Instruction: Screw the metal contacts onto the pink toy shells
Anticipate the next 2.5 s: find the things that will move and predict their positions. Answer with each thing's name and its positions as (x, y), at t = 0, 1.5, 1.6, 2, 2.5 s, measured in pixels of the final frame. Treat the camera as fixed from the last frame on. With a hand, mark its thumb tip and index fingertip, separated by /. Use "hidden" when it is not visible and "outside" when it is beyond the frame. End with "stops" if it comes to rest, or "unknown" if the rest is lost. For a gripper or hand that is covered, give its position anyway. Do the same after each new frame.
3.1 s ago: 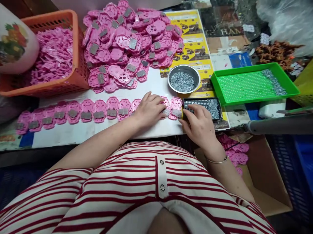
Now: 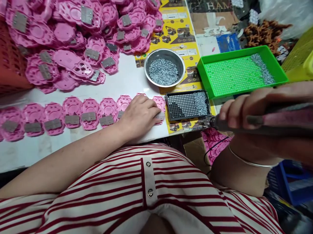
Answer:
gray electric screwdriver: (271, 122) (285, 102) outside (228, 55) (291, 69)
left hand: (161, 117)/(160, 112) (169, 120)/(169, 121) (168, 119)/(168, 121) (165, 117)/(166, 119) (166, 119)/(165, 112)

